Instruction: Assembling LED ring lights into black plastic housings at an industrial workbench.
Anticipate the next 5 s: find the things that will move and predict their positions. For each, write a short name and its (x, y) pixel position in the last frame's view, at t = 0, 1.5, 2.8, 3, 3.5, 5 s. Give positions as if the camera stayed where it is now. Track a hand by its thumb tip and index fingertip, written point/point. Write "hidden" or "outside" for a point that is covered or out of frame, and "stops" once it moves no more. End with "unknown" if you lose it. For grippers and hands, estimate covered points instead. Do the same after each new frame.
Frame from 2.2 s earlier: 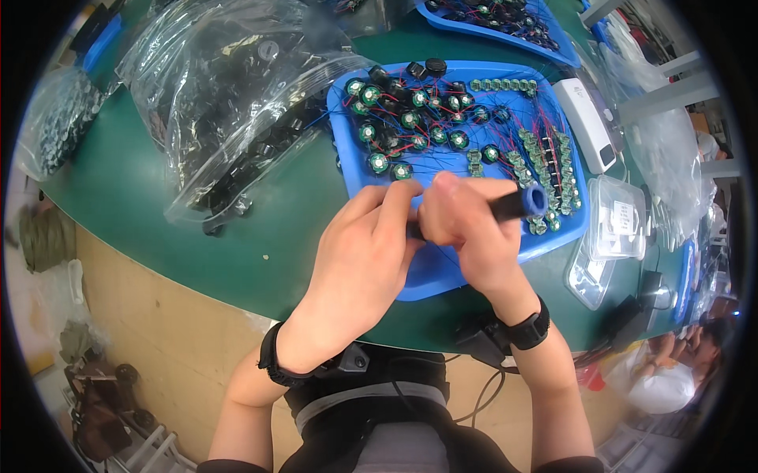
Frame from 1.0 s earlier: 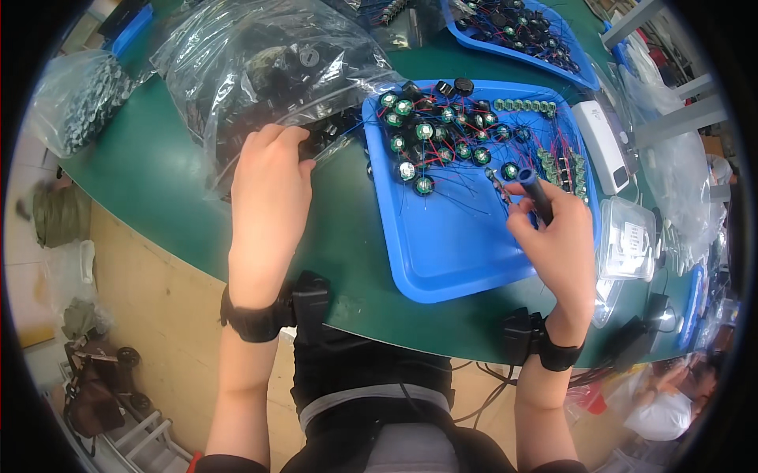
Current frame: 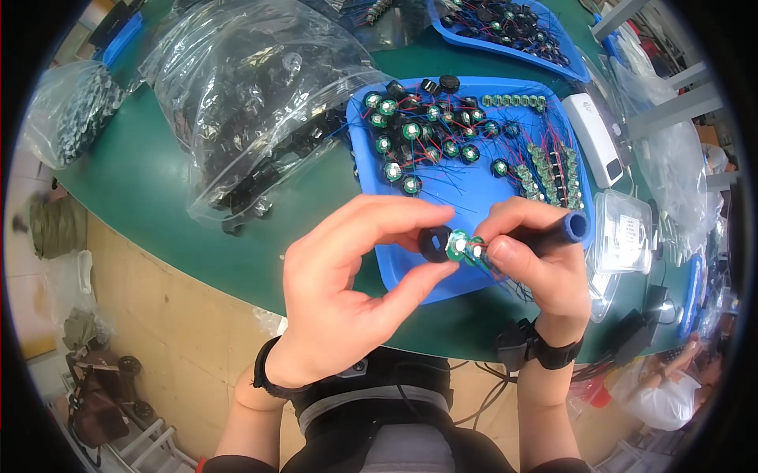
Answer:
black tube tool with blue tip: (539, 241) (527, 252) (505, 247) (496, 235) (489, 261) (552, 202)
strip of green LED boards with wires: (473, 250) (464, 269) (483, 186) (483, 186) (483, 186) (508, 165)
round black plastic housing: (435, 244) (442, 274) (437, 250) (436, 247) hidden hidden
left hand: (433, 268)/(432, 204) (437, 290)/(442, 230) (424, 256)/(442, 210) (421, 255)/(439, 199) (419, 252)/(435, 196) (299, 154)/(294, 130)
right hand: (485, 251)/(472, 242) (473, 270)/(471, 258) (479, 208)/(470, 260) (464, 200)/(459, 250) (433, 238)/(449, 273) (506, 185)/(516, 172)

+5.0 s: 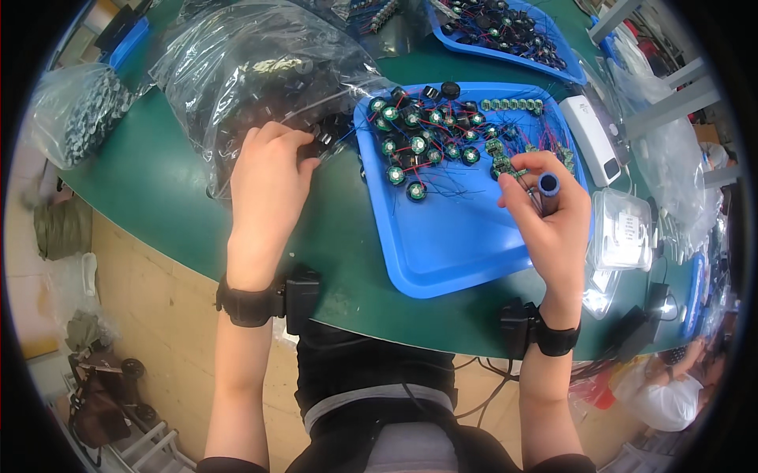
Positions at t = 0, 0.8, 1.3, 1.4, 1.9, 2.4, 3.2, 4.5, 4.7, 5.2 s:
black tube tool with blue tip: (548, 199) (530, 280) (526, 287) (527, 289) (515, 284) (536, 293) (476, 248) (501, 229) (486, 221) (491, 207)
strip of green LED boards with wires: (505, 164) (458, 212) (455, 222) (455, 224) (443, 222) (457, 233) (446, 212) (494, 182) stops
round black plastic housing: hidden (429, 222) (427, 226) (427, 228) (414, 224) (429, 240) (418, 207) (433, 239) stops
left hand: (307, 157)/(302, 134) (436, 252)/(435, 184) (423, 252)/(418, 164) (423, 252)/(419, 165) (409, 247)/(410, 167) (420, 268)/(419, 174) (412, 219)/(419, 192) (418, 251)/(432, 214) (414, 247)/(432, 202) (422, 247)/(431, 213)
right hand: (504, 183)/(513, 171) (475, 223)/(475, 201) (476, 233)/(468, 214) (475, 233)/(467, 214) (464, 235)/(458, 211) (468, 238)/(465, 221) (440, 223)/(448, 192) (470, 198)/(455, 237) (444, 191)/(432, 229) (475, 180)/(473, 221)

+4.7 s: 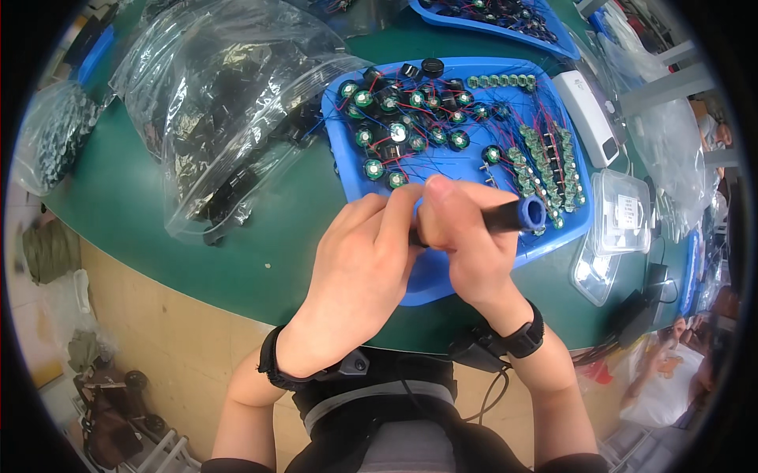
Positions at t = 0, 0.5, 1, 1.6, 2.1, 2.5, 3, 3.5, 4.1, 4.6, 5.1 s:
black tube tool with blue tip: (483, 222) (489, 203) (508, 173) (514, 175) (538, 207) (524, 234) (533, 278) (509, 301) (447, 246) (557, 194) (480, 220)
strip of green LED boards with wires: (489, 176) (486, 174) (484, 172) (488, 161) (474, 175) (456, 189) (443, 214) (471, 216) hidden hidden (492, 176)
round black plastic housing: hidden hidden hidden hidden (379, 186) (430, 202) (426, 224) (417, 223) (423, 201) (414, 223) (407, 240)
left hand: (402, 246)/(419, 196) (411, 246)/(418, 209) (344, 119)/(349, 79) (250, 172)/(253, 143) (351, 182)/(365, 160) (406, 210)/(418, 169) (428, 250)/(403, 172) (424, 246)/(387, 185) (412, 206)/(412, 182) (434, 249)/(436, 237) (402, 245)/(414, 191)
right hand: (433, 190)/(421, 232) (469, 174)/(467, 220) (493, 186)/(511, 180) (500, 184)/(507, 165) (483, 197)/(481, 174) (462, 206)/(458, 171) (464, 224)/(450, 195) (463, 242)/(447, 209) (428, 220)/(436, 201) (497, 176)/(507, 166) (439, 183)/(445, 244)

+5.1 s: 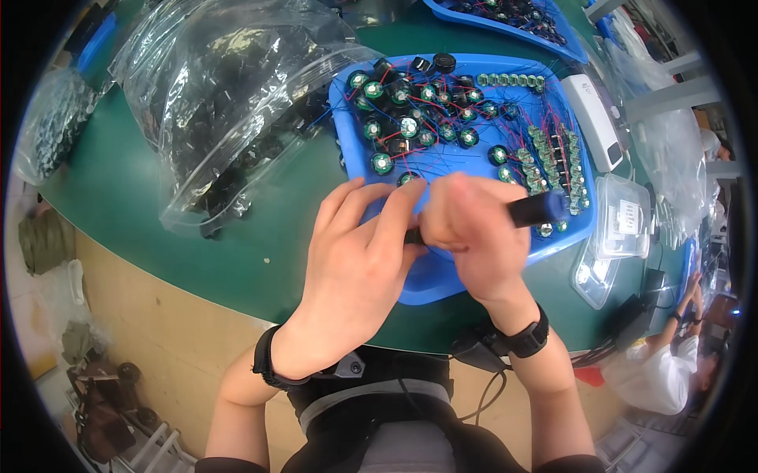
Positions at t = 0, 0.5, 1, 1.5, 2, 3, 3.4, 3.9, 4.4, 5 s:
black tube tool with blue tip: (493, 219) (454, 218) (535, 172) (567, 180) (585, 209) (561, 299) (550, 306) (486, 265) (454, 252) (580, 232)
strip of green LED boards with wires: (506, 175) (506, 175) (504, 174) (534, 156) (547, 160) (475, 250) (461, 261) (453, 216) (473, 209) (492, 202)
round black plastic housing: (412, 236) (408, 179) (401, 110) hidden hidden hidden hidden hidden hidden hidden
round black plastic housing: hidden hidden hidden hidden (276, 144) (454, 253) (446, 258) (431, 207) (433, 196) (435, 240)
left hand: (407, 242)/(421, 187) (402, 243)/(409, 186) (414, 128)/(411, 101) (252, 165)/(244, 143) (276, 153)/(270, 135) (430, 281)/(436, 217) (425, 285)/(434, 221) (424, 233)/(423, 184) (412, 216)/(434, 194) (419, 248)/(430, 228)
right hand: (453, 180)/(455, 242) (410, 187)/(414, 233) (513, 182)/(523, 178) (533, 168)/(545, 150) (523, 186)/(534, 164) (466, 268)/(473, 238) (459, 271)/(463, 247) (449, 228)/(457, 205) (444, 215)/(464, 222) (628, 183)/(575, 238)

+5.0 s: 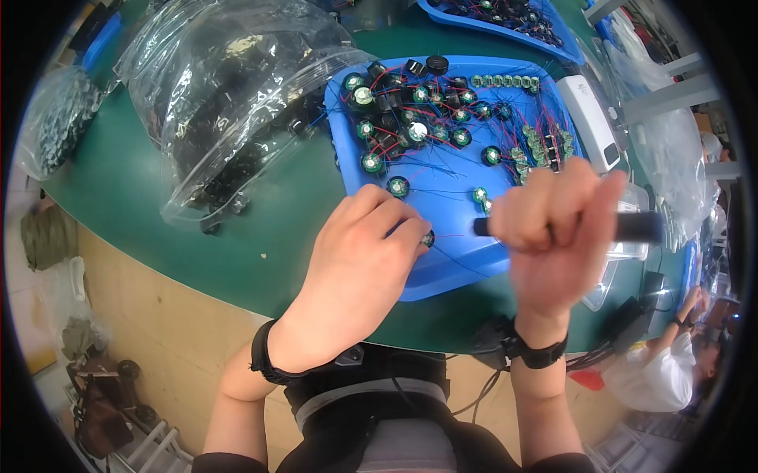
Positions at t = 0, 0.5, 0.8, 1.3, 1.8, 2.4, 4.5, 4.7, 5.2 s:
black tube tool with blue tip: (566, 227) (454, 274) (527, 196) (503, 191) (525, 192) (548, 237) (540, 252) (534, 246) (450, 248)
strip of green LED boards with wires: (483, 200) (483, 200) (482, 197) (480, 193) (490, 175) (458, 227) (451, 253) (447, 247) (439, 208)
round black plastic housing: (426, 238) (423, 240) (420, 242) (379, 103) hidden hidden hidden hidden hidden
round black plastic housing: hidden hidden hidden hidden hidden (424, 221) (436, 259) (434, 247) (410, 211)
left hand: (411, 246)/(421, 226) (400, 252)/(414, 204) (405, 246)/(415, 209) (375, 99)/(376, 76) (248, 172)/(248, 146) (419, 247)/(432, 195) (422, 275)/(427, 184) (424, 265)/(422, 181) (407, 211)/(411, 193)
right hand: (614, 177)/(562, 234) (390, 264)/(401, 266) (548, 134)/(535, 193) (484, 197)/(500, 186) (494, 188)/(510, 170) (463, 238)/(460, 208) (453, 256)/(464, 234) (448, 249)/(458, 219) (437, 224)/(453, 226)

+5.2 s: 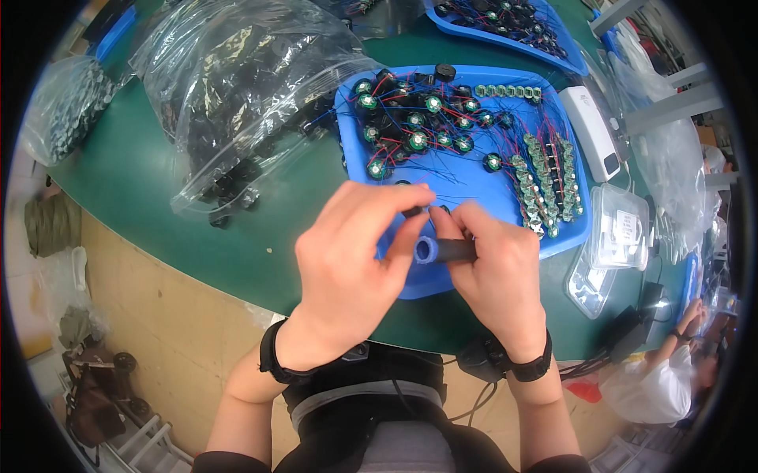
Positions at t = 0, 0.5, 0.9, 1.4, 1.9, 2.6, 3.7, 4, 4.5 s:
black tube tool with blue tip: (452, 250) (566, 239) (501, 237) (463, 274) (542, 165) (481, 207) (519, 230) (524, 222) (521, 216)
strip of green LED boards with wires: (443, 210) (458, 213) (458, 213) (458, 213) (458, 213) hidden (437, 211) (438, 222) (436, 226)
round black plastic housing: (415, 210) (434, 242) (433, 232) (430, 216) (426, 199) hidden hidden hidden hidden
round black plastic housing: hidden hidden hidden hidden hidden (240, 169) (413, 207) (407, 213) (421, 230)
left hand: (411, 211)/(417, 193) (426, 250)/(427, 244) (414, 254)/(428, 217) (410, 253)/(423, 179) (420, 213)/(423, 182) (237, 176)/(232, 153) (413, 233)/(416, 183) (404, 234)/(418, 187) (418, 246)/(425, 203)
right hand: (440, 226)/(456, 228) (588, 192)/(551, 247) (475, 196)/(478, 264) (397, 243)/(418, 270) (513, 161)/(524, 169) (470, 217)/(473, 201) (447, 228)/(436, 198) (447, 227)/(441, 199) (445, 228)/(448, 219)

